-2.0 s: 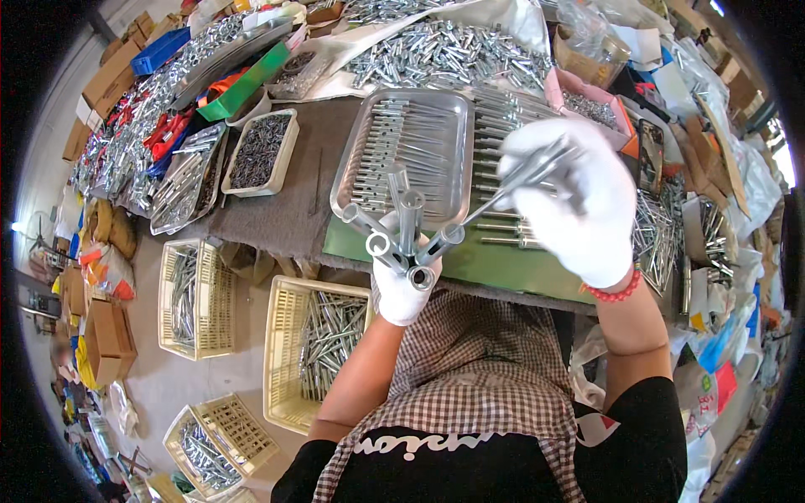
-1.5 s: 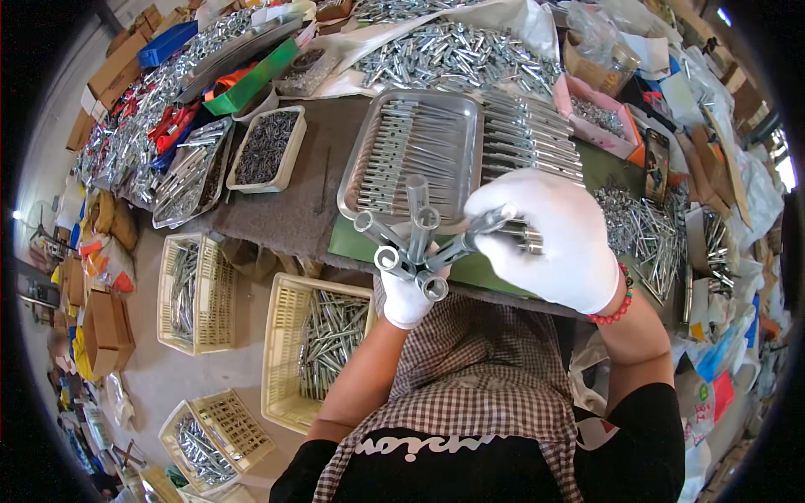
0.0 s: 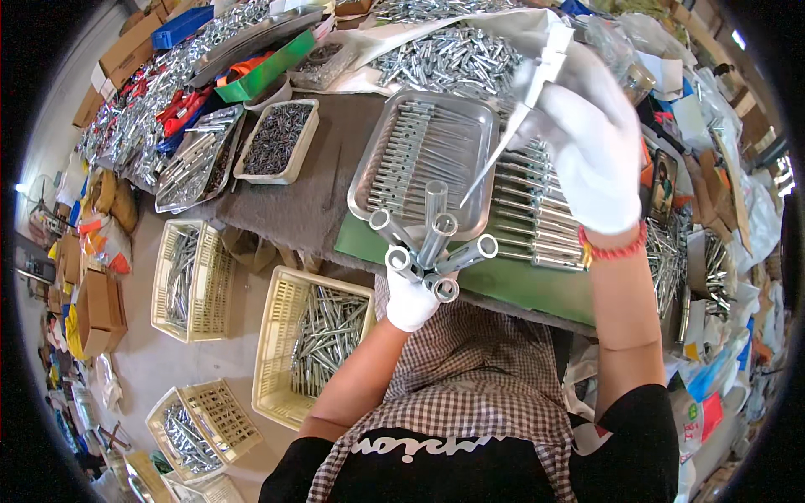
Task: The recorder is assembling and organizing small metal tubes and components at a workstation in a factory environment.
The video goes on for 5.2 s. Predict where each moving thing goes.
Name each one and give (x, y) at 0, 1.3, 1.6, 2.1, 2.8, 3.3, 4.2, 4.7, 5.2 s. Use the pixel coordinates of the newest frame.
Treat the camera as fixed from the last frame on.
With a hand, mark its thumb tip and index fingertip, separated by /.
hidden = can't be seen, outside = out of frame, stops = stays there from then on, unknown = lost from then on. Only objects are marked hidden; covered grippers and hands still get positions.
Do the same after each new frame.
bunch of silver metal tubes: (428, 249) (447, 259) (435, 257) (378, 269) (441, 247) (432, 254) (449, 265) (387, 272) (453, 258)
pointed steel punch insert: (528, 103) (475, 224) (451, 214) hidden hidden hidden hidden hidden hidden
pointed steel punch insert: hidden hidden hidden hidden (449, 87) (469, 155) hidden hidden hidden
left hand: (450, 261)/(431, 235) (464, 270)/(441, 238) (459, 268)/(436, 237) (397, 266)/(402, 253) (454, 271)/(433, 239) (450, 276)/(433, 239) (456, 284)/(439, 249) (380, 251)/(387, 251) (453, 281)/(441, 253)
right hand: (538, 91)/(520, 42) (486, 243)/(468, 215) (461, 228)/(437, 192) (414, 112)/(415, 115) (440, 85)/(443, 62) (467, 182)/(452, 111) (469, 121)/(454, 115) (419, 102)/(421, 107) (450, 94)/(431, 74)

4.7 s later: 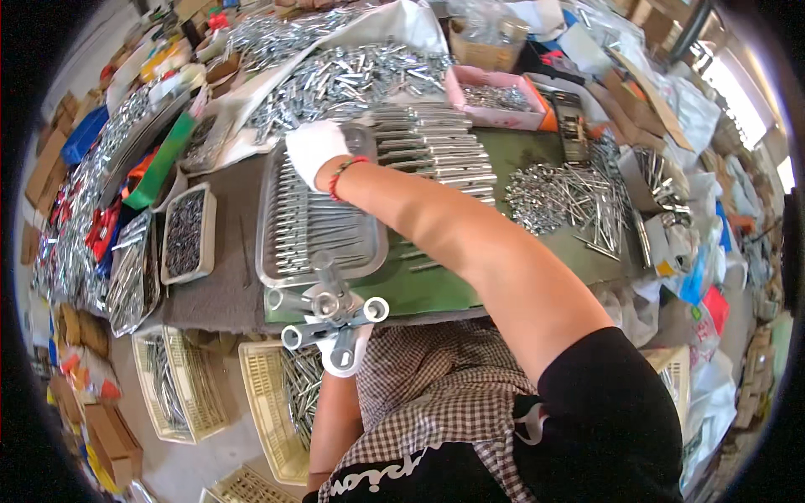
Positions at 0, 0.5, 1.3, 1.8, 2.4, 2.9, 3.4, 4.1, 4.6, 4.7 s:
bunch of silver metal tubes: (331, 317) (382, 284) (383, 252) (395, 263) (408, 258) (405, 276) (382, 308) (371, 309) (409, 296) (409, 289)
pointed steel punch insert: hidden (302, 138) (354, 166) (354, 138) (349, 222) (340, 243) (319, 260) (309, 253) hidden hidden
left hand: (317, 300)/(324, 297) (390, 306)/(369, 284) (406, 283)/(369, 266) (396, 289)/(363, 255) (414, 286)/(383, 257) (389, 285)/(375, 246) (372, 303)/(364, 276) (354, 299)/(357, 280) (392, 300)/(366, 271) (395, 301)/(367, 270)
right hand: (301, 145)/(305, 149) (311, 135)/(287, 123) (384, 158)/(332, 134) (352, 161)/(293, 101) (366, 240)/(325, 219) (350, 250)/(312, 240) (334, 274)/(305, 257) (334, 272)/(319, 250) (333, 274)/(308, 245) (329, 199)/(318, 181)

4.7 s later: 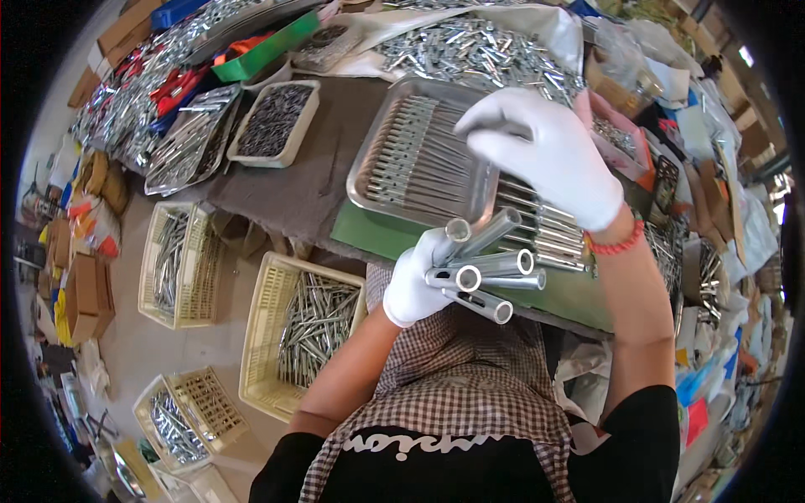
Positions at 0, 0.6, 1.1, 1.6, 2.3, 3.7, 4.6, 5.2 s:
bunch of silver metal tubes: (481, 267) (467, 259) (442, 253) (411, 247) (448, 253) (474, 248) (482, 249) (423, 240)
pointed steel punch insert: hidden (408, 145) (470, 169) (575, 292) (593, 281) (507, 210) hidden hidden
left hand: (461, 272)/(451, 231) (466, 283)/(447, 232) (439, 261)/(426, 232) (439, 264)/(417, 218) (458, 271)/(440, 231) (472, 263)/(459, 218) (478, 270)/(458, 225) (442, 260)/(429, 227)
right hand: (479, 147)/(466, 126) (436, 146)/(445, 144) (510, 191)/(509, 183) (594, 311)/(594, 312) (591, 289)/(590, 267) (503, 239)/(486, 203) (481, 151)/(458, 127) (406, 143)/(411, 139)

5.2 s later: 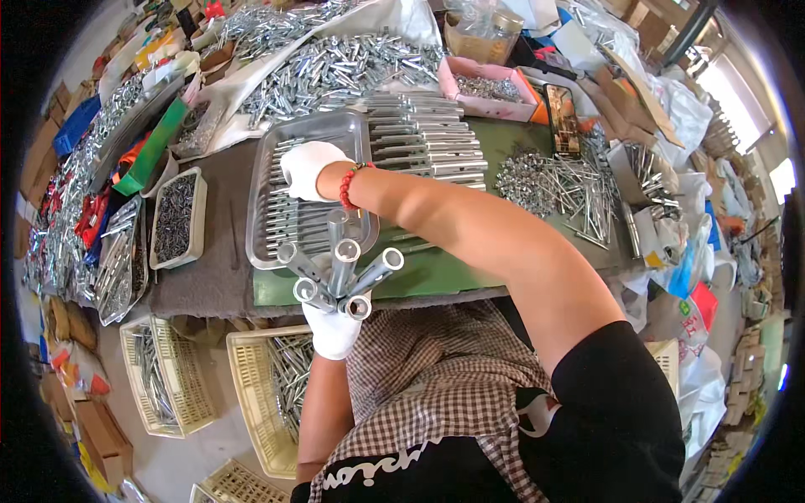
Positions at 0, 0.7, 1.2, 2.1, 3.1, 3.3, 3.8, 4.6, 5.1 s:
bunch of silver metal tubes: (337, 272) (328, 267) (349, 252) (330, 258) (342, 257) (323, 260) (320, 259) (459, 238) (541, 237)
pointed steel punch insert: (282, 184) (274, 153) (448, 184) (378, 251) (374, 250) (362, 254) (358, 260) hidden hidden
left hand: (363, 282)/(337, 257) (364, 282)/(328, 257) (376, 276)/(336, 253) (366, 269)/(327, 248) (368, 272)/(327, 246) (365, 270)/(321, 243) (362, 273)/(319, 244) (465, 269)/(436, 240) (539, 267)/(518, 232)
right hand: (293, 187)/(297, 181) (276, 165)/(281, 140) (446, 188)/(438, 102) (379, 271)/(364, 245) (382, 267)/(361, 247) (376, 269)/(360, 251) (364, 285)/(359, 262) (504, 246)/(509, 184) (559, 291)/(582, 185)

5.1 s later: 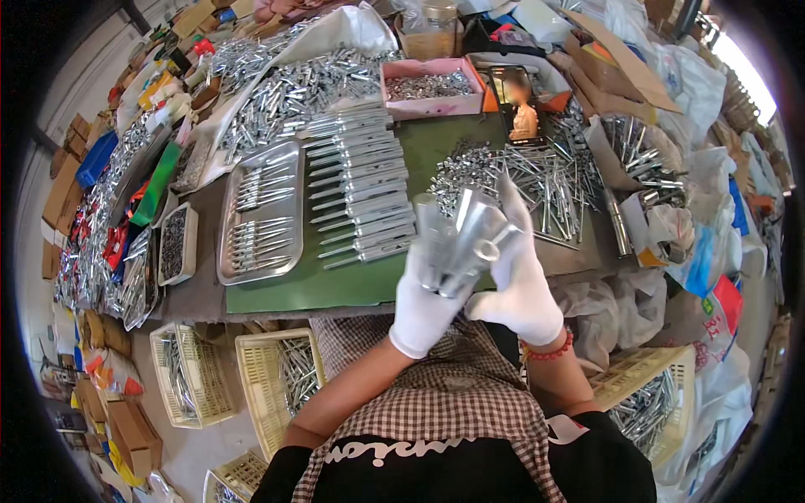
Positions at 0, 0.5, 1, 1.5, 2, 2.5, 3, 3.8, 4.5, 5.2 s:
bunch of silver metal tubes: (460, 244) (521, 248) (512, 243) (507, 266) (511, 276) (373, 127) (388, 134) (378, 146) (373, 146) (366, 158)
steel tube with pointed tip: (375, 254) (375, 254) (375, 254) (375, 254) (375, 254) (375, 254) (375, 254) (375, 254) (375, 254) (408, 268)
left hand: (478, 275)/(444, 239) (505, 264)/(498, 226) (525, 286)/(515, 234) (517, 282)/(522, 233) (508, 281)/(516, 227) (359, 146)/(360, 114) (400, 151)/(383, 111) (358, 156)/(366, 142) (345, 156)/(352, 147) (401, 288)/(397, 269)
right hand: (460, 309)/(506, 178) (489, 258)/(533, 189) (485, 260)/(545, 178) (469, 287)/(531, 184) (452, 309)/(526, 170) (417, 100)/(399, 112) (405, 106)/(393, 115) (402, 106)/(387, 119) (395, 118)/(390, 117) (466, 76)/(466, 73)

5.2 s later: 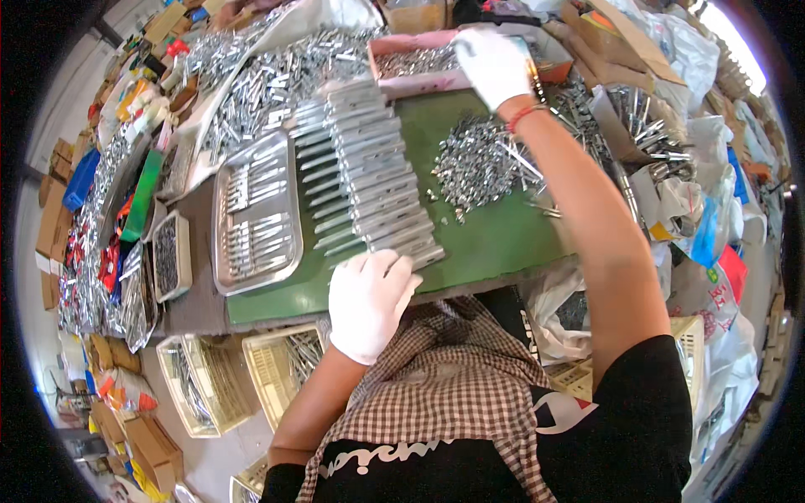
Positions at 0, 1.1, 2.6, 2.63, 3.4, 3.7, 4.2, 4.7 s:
steel tube with pointed tip: (418, 260) (438, 274) (481, 256) (482, 255) (456, 258) (454, 260) (453, 260) (467, 264)
dark metal hand tool: hidden (480, 266) (513, 235) (514, 235) (517, 245) (518, 248) (519, 249) (523, 215)
left hand: (411, 281)/(406, 262) (429, 289)/(430, 259) (466, 273)/(455, 249) (469, 274)/(458, 249) (454, 277)/(452, 249) (447, 276)/(455, 243) (445, 275)/(455, 235) (451, 278)/(456, 264)
right hand: (460, 50)/(459, 46) (463, 271)/(456, 252) (503, 237)/(479, 239) (503, 238)/(480, 239) (492, 255)/(489, 246) (491, 259)/(489, 247) (492, 260)/(489, 248) (508, 218)/(507, 207)

